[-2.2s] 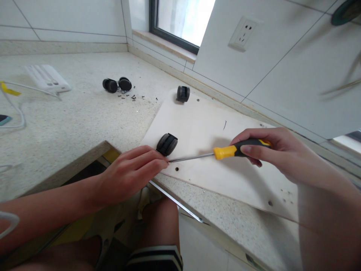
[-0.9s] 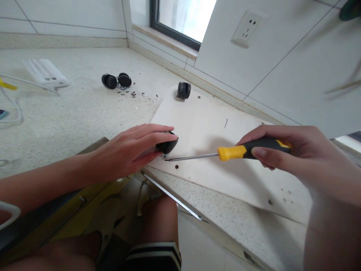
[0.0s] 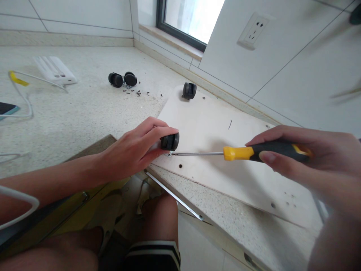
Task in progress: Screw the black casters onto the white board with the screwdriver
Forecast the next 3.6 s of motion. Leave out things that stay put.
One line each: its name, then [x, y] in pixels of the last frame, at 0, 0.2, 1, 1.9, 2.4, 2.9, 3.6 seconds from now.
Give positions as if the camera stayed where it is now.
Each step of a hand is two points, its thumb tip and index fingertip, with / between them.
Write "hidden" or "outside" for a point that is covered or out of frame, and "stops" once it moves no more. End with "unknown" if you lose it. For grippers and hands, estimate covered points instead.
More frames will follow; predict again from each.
yellow and black screwdriver: [238, 154] [238, 154] [237, 154] [235, 158] [234, 164] [220, 163] hidden
black caster wheel: [170, 141] [170, 141] [171, 142] [171, 142] [170, 142] [168, 144] [156, 146]
left hand: [165, 147]/[177, 134] [166, 148]/[176, 133] [165, 147]/[176, 134] [163, 147]/[178, 136] [163, 147]/[178, 135] [164, 147]/[181, 133] [160, 154]/[174, 124]
right hand: [253, 157]/[252, 149] [255, 157]/[255, 150] [253, 157]/[252, 150] [252, 167]/[255, 155] [253, 178]/[252, 160] [243, 203]/[266, 148] unknown

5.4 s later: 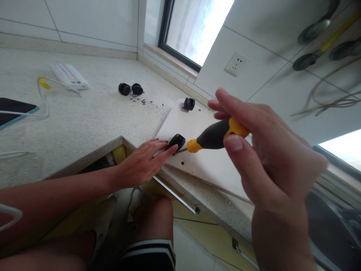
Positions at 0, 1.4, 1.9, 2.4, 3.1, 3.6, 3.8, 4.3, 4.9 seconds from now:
black caster wheel: [177, 142] [185, 148] stops
left hand: [161, 160]/[177, 147] [160, 160]/[171, 156] stops
right hand: [214, 140]/[204, 107] [214, 140]/[214, 120] [207, 144]/[213, 110] [204, 145]/[205, 117] [210, 142]/[213, 108] [204, 147]/[213, 120] [204, 148]/[211, 113] [202, 153]/[205, 120] [206, 154]/[213, 126]

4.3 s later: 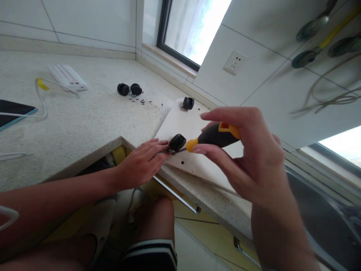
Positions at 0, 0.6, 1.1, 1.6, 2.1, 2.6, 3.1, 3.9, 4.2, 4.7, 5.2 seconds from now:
yellow and black screwdriver: [193, 145] [195, 145] [199, 147] [203, 140] [250, 134] [262, 128] [261, 132] [249, 127] [249, 124] [262, 104] [263, 102]
small black screw: hidden hidden hidden hidden hidden hidden hidden hidden hidden [185, 111] [196, 106]
left hand: [161, 160]/[172, 155] [162, 160]/[172, 156] [161, 160]/[172, 155] [162, 160]/[173, 155] [160, 135]/[162, 137] [146, 104]/[147, 107] [144, 102]/[144, 104] [147, 105]/[145, 107] [148, 104]/[147, 106] [191, 109]/[188, 107] [196, 109]/[189, 107]
right hand: [202, 151]/[205, 118] [207, 153]/[213, 124] [211, 162]/[208, 122] [193, 149]/[216, 129] [287, 99]/[310, 86] [316, 88]/[326, 86] [306, 95]/[314, 96] [281, 96]/[298, 92] [288, 95]/[302, 93] [323, 90]/[342, 81] [323, 91]/[355, 72]

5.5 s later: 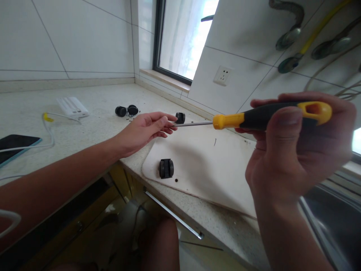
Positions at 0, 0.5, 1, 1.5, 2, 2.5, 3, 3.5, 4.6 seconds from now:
yellow and black screwdriver: [229, 120] [253, 125] [252, 143] [191, 169] [163, 173] [162, 177] [153, 180] [141, 169] [145, 172]
black caster wheel: [166, 168] [171, 166] [169, 160] [166, 161] [162, 161] [160, 162] [154, 164] [152, 165] [153, 167]
small black screw: [175, 126] [192, 132] [197, 152] [163, 182] [147, 179] [143, 179] [134, 182] hidden hidden
left hand: [173, 117]/[176, 121] [179, 177]/[176, 162] [172, 169]/[176, 153] [165, 161]/[173, 152] [165, 157]/[174, 153] [165, 157]/[174, 153] stops
right hand: [280, 106]/[292, 94] [349, 102]/[346, 109] outside/[317, 106] [209, 150]/[212, 137] [168, 179]/[180, 160] [167, 184]/[168, 165] [170, 189]/[157, 168] [140, 182]/[159, 152] [140, 178]/[150, 139]

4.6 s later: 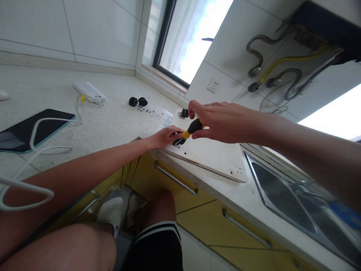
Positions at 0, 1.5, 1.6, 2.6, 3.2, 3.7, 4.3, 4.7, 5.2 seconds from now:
right hand: [188, 136]/[188, 119] [189, 127]/[190, 120] [187, 120]/[201, 120] [185, 127]/[196, 124] [193, 136]/[189, 124] [194, 141]/[190, 123] [183, 141]/[192, 124] [190, 148]/[187, 127] [190, 148]/[189, 127]

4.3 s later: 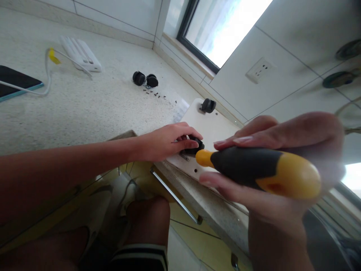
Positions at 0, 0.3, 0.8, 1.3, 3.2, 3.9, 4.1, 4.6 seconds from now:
yellow and black screwdriver: [206, 158] [207, 163] [200, 166] [203, 159] outside outside outside outside
small black screw: [187, 158] [181, 159] [178, 160] [178, 161] hidden hidden hidden hidden
small black screw: hidden hidden hidden hidden hidden [184, 94] [208, 97] [232, 108]
left hand: [199, 143]/[203, 142] [199, 144]/[203, 142] [199, 144]/[203, 141] [198, 144]/[203, 141] [165, 97]/[166, 98] [185, 90]/[183, 91] [213, 95]/[205, 94] [241, 112]/[226, 106]
right hand: [200, 180]/[238, 145] [213, 199]/[222, 153] [215, 205]/[234, 162] [223, 199]/[251, 149] unknown

